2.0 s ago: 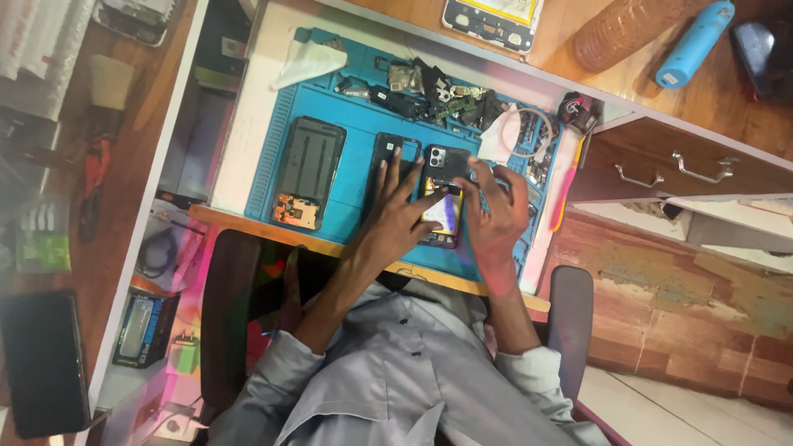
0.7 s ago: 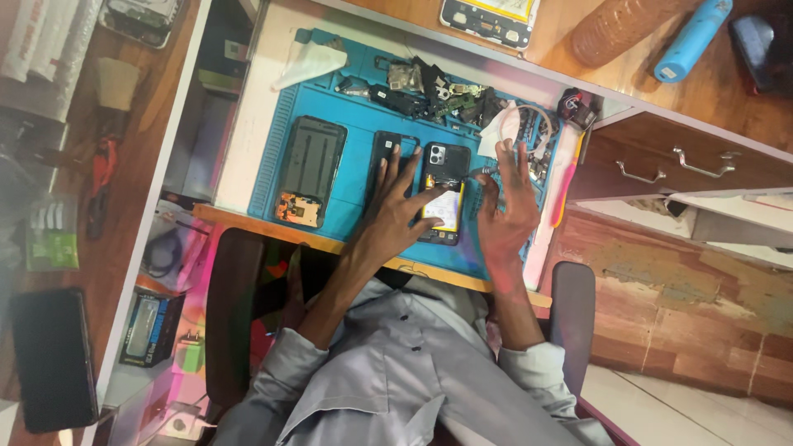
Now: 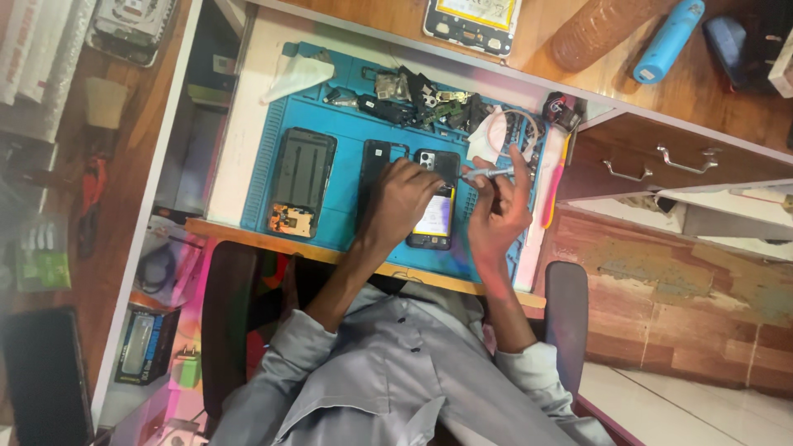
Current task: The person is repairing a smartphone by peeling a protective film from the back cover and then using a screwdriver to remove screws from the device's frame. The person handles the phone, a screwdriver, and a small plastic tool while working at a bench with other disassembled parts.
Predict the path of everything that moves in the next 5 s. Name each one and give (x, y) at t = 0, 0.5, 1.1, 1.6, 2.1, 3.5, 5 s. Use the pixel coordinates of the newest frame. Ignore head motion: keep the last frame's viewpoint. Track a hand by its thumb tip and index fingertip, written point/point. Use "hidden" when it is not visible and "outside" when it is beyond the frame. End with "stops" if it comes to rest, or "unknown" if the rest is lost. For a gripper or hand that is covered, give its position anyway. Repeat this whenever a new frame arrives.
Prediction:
small silver-blue precision screwdriver: (487, 173) (484, 173) (485, 167) (489, 163) (479, 167) (475, 169) (466, 165)
left hand: (445, 181)/(444, 175) (444, 194)/(443, 184) (440, 186)/(439, 179) (397, 201)/(382, 199) (395, 200)/(377, 196) (375, 175)/(365, 181) (411, 190)/(397, 191)
right hand: (483, 175)/(515, 146) (484, 175)/(510, 143) (482, 171)/(521, 140) (485, 166)/(510, 135) (480, 167)/(488, 144) (476, 175)/(488, 148) (460, 166)/(484, 134)

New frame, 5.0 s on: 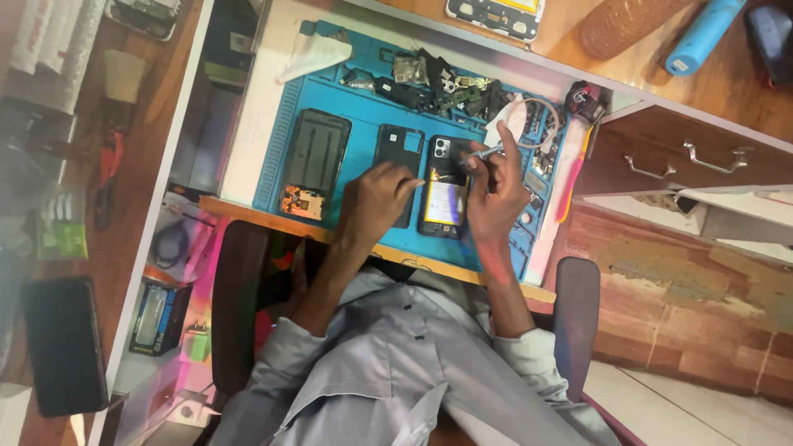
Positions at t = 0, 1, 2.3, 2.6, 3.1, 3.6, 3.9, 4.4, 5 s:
small silver-blue precision screwdriver: (482, 154) (466, 158) (464, 154) (462, 149) (445, 155) hidden hidden hidden (461, 152)
left hand: (425, 177)/(411, 178) (405, 187)/(396, 184) (438, 175)/(435, 166) (422, 179)/(420, 173) (432, 192)/(429, 180) (431, 189)/(426, 178) (428, 174)/(425, 167) (439, 167)/(434, 156) (432, 162)/(434, 155)
right hand: (477, 155)/(503, 123) (481, 167)/(466, 131) (460, 160)/(492, 119) (459, 154)/(484, 117) (466, 168)/(447, 135) (450, 163)/(451, 132) (450, 168)/(455, 134) (457, 169)/(453, 135) (461, 157)/(479, 125)

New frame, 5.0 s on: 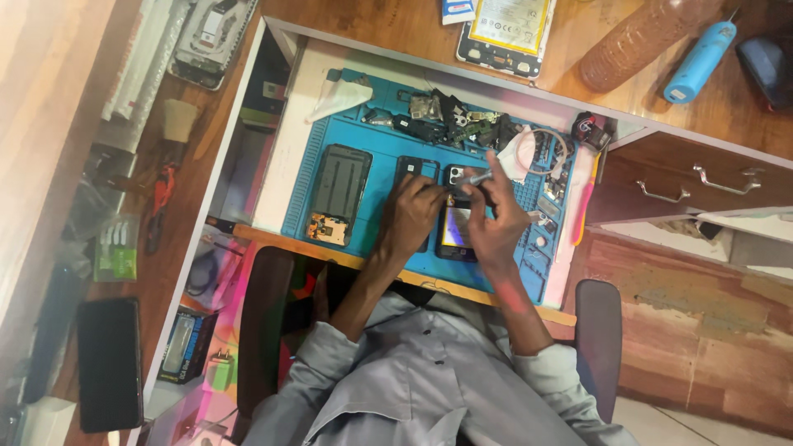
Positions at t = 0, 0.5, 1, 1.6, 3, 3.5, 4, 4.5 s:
small silver-blue precision screwdriver: (473, 180) (475, 175) (465, 178) hidden (509, 158) (514, 159) (483, 165) (494, 168)
left hand: (447, 190)/(448, 184) (445, 201)/(440, 194) (442, 202)/(437, 194) (442, 199)/(438, 193) (450, 196)/(442, 181) (465, 203)/(452, 163) stops
right hand: (474, 184)/(490, 154) (467, 180)/(491, 144) (470, 182)/(474, 151) (470, 190)/(464, 161) (502, 152)/(541, 124) (505, 156)/(544, 128) (478, 169)/(483, 146) (515, 186)/(500, 141)

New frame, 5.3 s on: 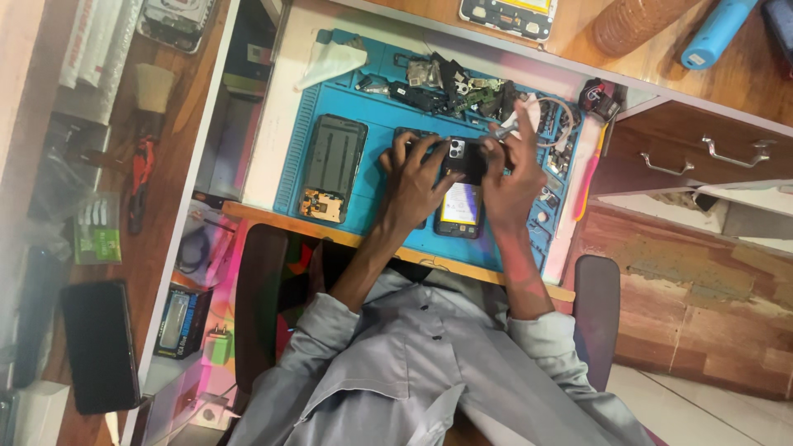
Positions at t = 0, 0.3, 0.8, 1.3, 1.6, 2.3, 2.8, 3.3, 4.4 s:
opened smartphone with yellow-edged battery: (462, 188) (462, 188) (462, 188) (462, 188) (463, 188) (462, 188) (462, 188) (466, 209) (431, 229)
small silver-blue precision screwdriver: (504, 129) (521, 132) (500, 135) (502, 138) (505, 136) (525, 133) (542, 145) (514, 186) (514, 186)
blue electric rotary tool with metal tip: (719, 30) (719, 30) (719, 30) (719, 30) (719, 30) (719, 30) (719, 30) (719, 30) (747, 0)
left hand: (467, 175)/(453, 136) (466, 172)/(458, 137) (465, 172)/(455, 142) (465, 172)/(456, 140) (467, 172)/(458, 139) (475, 165)/(472, 135) (489, 164)/(484, 129) (494, 182)/(489, 148) (442, 195)/(457, 145)
right hand: (492, 134)/(523, 99) (509, 127)/(557, 94) (490, 141)/(506, 119) (519, 142)/(519, 110) (502, 141)/(517, 109) (512, 128)/(557, 95) (536, 140)/(556, 106) (496, 167)/(491, 171) outside

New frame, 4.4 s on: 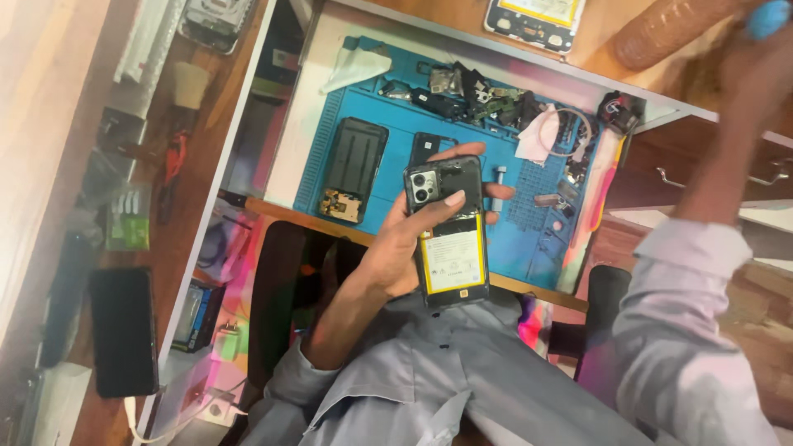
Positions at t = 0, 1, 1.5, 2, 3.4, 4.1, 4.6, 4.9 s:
opened smartphone with yellow-edged battery: (449, 232) (433, 239) (441, 239) (444, 239) (438, 264) (441, 288) (445, 291) (449, 292)
blue electric rotary tool with metal tip: (768, 20) (517, 258) (516, 266) (520, 268) (551, 261) (554, 275) (566, 270) (573, 260)
left hand: (461, 198)/(477, 151) (459, 189)/(476, 177) (468, 189)/(477, 179) (472, 190)/(484, 175) (482, 228)/(494, 211) (489, 252)/(513, 248) (496, 252)/(520, 247) (504, 256)/(529, 232)
right hand: (729, 17)/outside (506, 271)/(501, 224) (504, 271)/(502, 230) (505, 271)/(502, 229) (533, 278)/(538, 227) (553, 306)/(535, 243) (564, 298)/(543, 240) (571, 277)/(546, 232)

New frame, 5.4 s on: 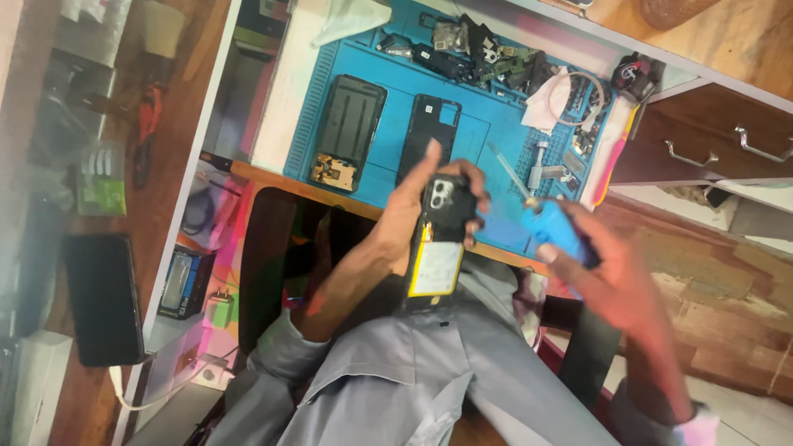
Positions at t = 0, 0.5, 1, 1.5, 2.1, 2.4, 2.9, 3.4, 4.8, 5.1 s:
opened smartphone with yellow-edged battery: (440, 243) (461, 176) (467, 186) (468, 212) (464, 210) (467, 209) (468, 208) (443, 200) (493, 133) (479, 134)
blue electric rotary tool with metal tip: (558, 235) (479, 292) (495, 291) (499, 302) (496, 299) (501, 301) (504, 302) (630, 261) (544, 231) (507, 308)
left hand: (431, 136)/(478, 188) (386, 110)/(403, 177) (409, 104)/(404, 177) (453, 113)/(427, 181) (452, 119)/(424, 180) (451, 118)/(425, 178) (447, 116)/(423, 176) (387, 89)/(426, 133) (461, 93)/(539, 95) (451, 85)/(528, 88)
right hand: (544, 250)/(547, 203) (468, 309)/(472, 261) (483, 308)/(487, 259) (485, 321)/(483, 271) (483, 318)/(488, 271) (485, 318)/(493, 273) (491, 320)/(497, 275) (666, 251)/(638, 219) (509, 223)/(544, 175) (487, 328)/(471, 276)

